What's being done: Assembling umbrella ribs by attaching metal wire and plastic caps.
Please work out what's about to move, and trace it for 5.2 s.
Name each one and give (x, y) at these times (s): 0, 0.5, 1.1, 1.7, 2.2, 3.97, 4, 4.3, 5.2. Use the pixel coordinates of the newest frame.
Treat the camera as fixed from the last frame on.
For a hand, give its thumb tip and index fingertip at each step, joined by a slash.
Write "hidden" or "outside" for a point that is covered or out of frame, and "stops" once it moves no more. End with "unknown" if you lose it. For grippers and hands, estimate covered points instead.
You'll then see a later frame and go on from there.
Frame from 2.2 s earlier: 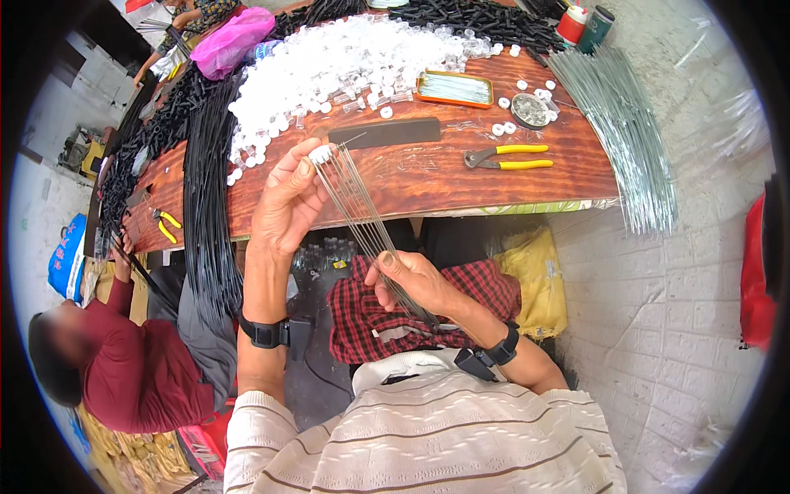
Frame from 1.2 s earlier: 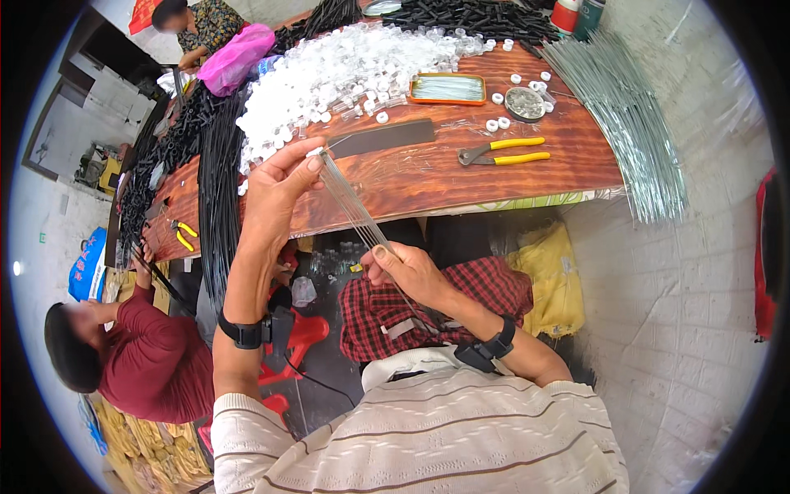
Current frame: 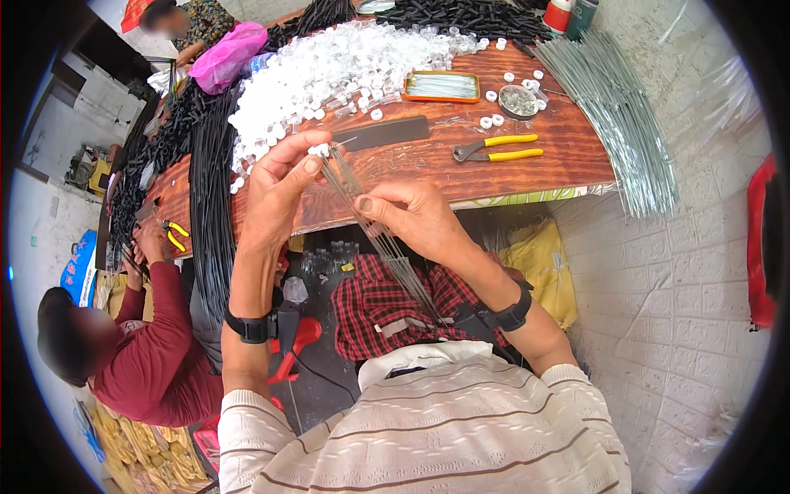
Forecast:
right hand: (362, 207)/(367, 215) (363, 207)/(372, 217) (361, 211)/(371, 222) (360, 207)/(370, 223) (358, 209)/(366, 229) (397, 274)/(402, 265) stops

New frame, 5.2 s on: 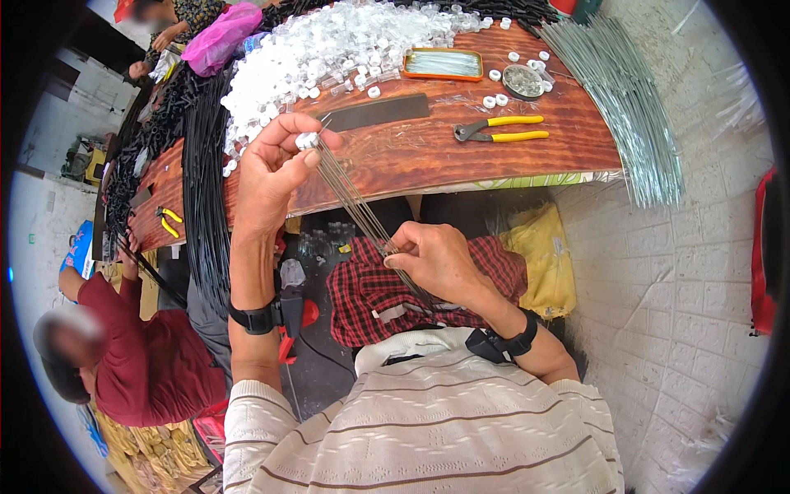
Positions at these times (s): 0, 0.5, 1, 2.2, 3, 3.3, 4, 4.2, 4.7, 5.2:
metal umbrella rib bundle with white plastic cap: (364, 219) (365, 217) (366, 216) (370, 225) (367, 225) (365, 222) (367, 217) (369, 219) (369, 216) (382, 219)
left hand: (316, 154)/(316, 127) (312, 152)/(315, 124) (310, 152)/(312, 123) (309, 162)/(315, 131) (311, 161)/(313, 134) (316, 158)/(315, 131) (314, 149)/(317, 124) (308, 150)/(316, 121) (315, 148)/(320, 119) (330, 143)/(331, 113)
right hand: (391, 261)/(400, 251) (397, 251)/(402, 249) (391, 246)/(398, 236) (352, 195)/(360, 197) (350, 192)/(356, 193) (345, 181)/(353, 184) (341, 180)/(349, 181) (338, 181)/(346, 185) (337, 177)/(346, 181) (348, 178)/(365, 176)

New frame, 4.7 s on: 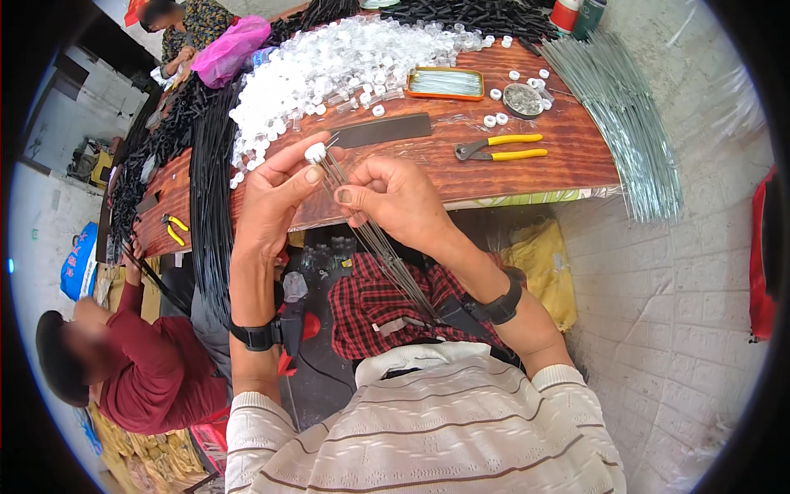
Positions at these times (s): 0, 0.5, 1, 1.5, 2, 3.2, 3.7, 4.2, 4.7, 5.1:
metal umbrella rib bundle with white plastic cap: (372, 233) (383, 237) (371, 232) (370, 240) (367, 240) (368, 236) (367, 235) (365, 241) (359, 248) (361, 247)
right hand: (341, 195)/(349, 199) (352, 197)/(368, 195) (396, 275)/(401, 259) (399, 279)/(403, 275) (398, 276)/(402, 269) (397, 274)/(401, 268) (400, 273)/(403, 268) (394, 278)/(398, 275) (389, 283)/(396, 280) (390, 282)/(402, 280)

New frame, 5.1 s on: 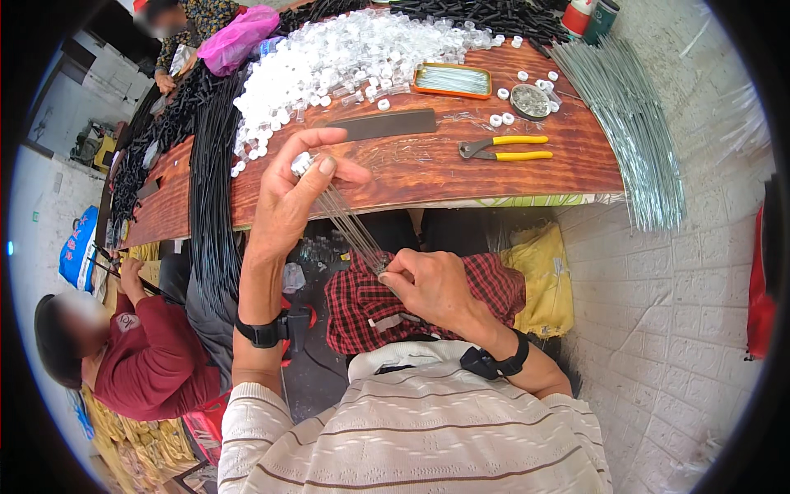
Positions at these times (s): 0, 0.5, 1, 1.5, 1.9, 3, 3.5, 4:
metal umbrella rib bundle with white plastic cap: (359, 240) (366, 246) (382, 231) (381, 231) (389, 230) (397, 236) (392, 232) (394, 228)
left hand: (333, 159)/(340, 136) (350, 178)/(367, 130) (347, 168)/(361, 131) (338, 151)/(357, 129) (347, 158)/(377, 137) (373, 158)/(387, 136) (364, 159)/(380, 138) (368, 152)/(380, 137)
right hand: (387, 276)/(400, 275) (366, 241)/(360, 206) (371, 202)/(351, 211) (382, 179)/(343, 206) (377, 147)/(338, 188) (403, 209)/(415, 206) (418, 265)/(412, 252) (421, 262)/(424, 253)

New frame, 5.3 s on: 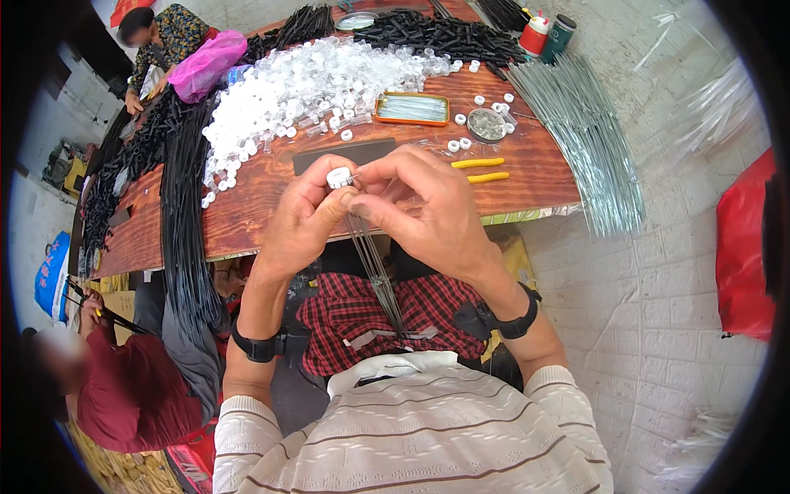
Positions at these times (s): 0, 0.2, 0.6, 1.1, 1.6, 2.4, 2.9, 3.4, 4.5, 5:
yellow-handled cutting pliers: (463, 172) (463, 172) (463, 172) (463, 172) (463, 172) (460, 174) (474, 167) (429, 214) (433, 222) (439, 206)
left hand: (356, 188)/(359, 176) (360, 189)/(363, 179) (356, 194)/(359, 185) (363, 189)/(367, 183) (360, 190)/(364, 182) (312, 182)/(354, 160) (312, 170)/(360, 143) (328, 176)/(374, 161) (349, 192)/(381, 171) (356, 190)/(385, 179)
right hand: (370, 195)/(371, 180) (367, 181)/(374, 178) (371, 170)/(361, 182) (379, 190)/(377, 181) (379, 195)/(372, 179) (475, 189)/(478, 169) (481, 170)/(482, 179) (428, 219)/(428, 242) (435, 240)/(440, 253) (446, 234)/(460, 220)

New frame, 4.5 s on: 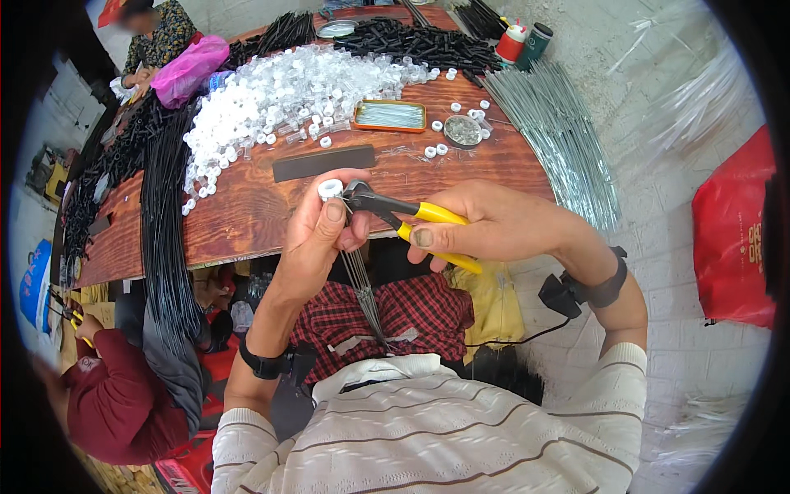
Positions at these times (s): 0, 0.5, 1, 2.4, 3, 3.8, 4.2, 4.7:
metal umbrella rib bundle with white plastic cap: (355, 268) (356, 267) (349, 264) (335, 263) stops
yellow-handled cutting pliers: (413, 224) (418, 209) (402, 221) (391, 214) (395, 204) (392, 224) (387, 204) (392, 229)
left hand: (333, 195)/(363, 176) (339, 193)/(367, 183) (333, 194)/(356, 177) (317, 202)/(339, 177) (322, 202)/(341, 169) (320, 204)/(342, 174) stops
right hand: (417, 240)/(421, 253) (427, 234)/(439, 221) (395, 245)/(410, 236) (413, 245)/(419, 202) (432, 221)/(408, 200) (404, 247)/(421, 253) (404, 250)/(415, 257) (422, 266)/(414, 265)

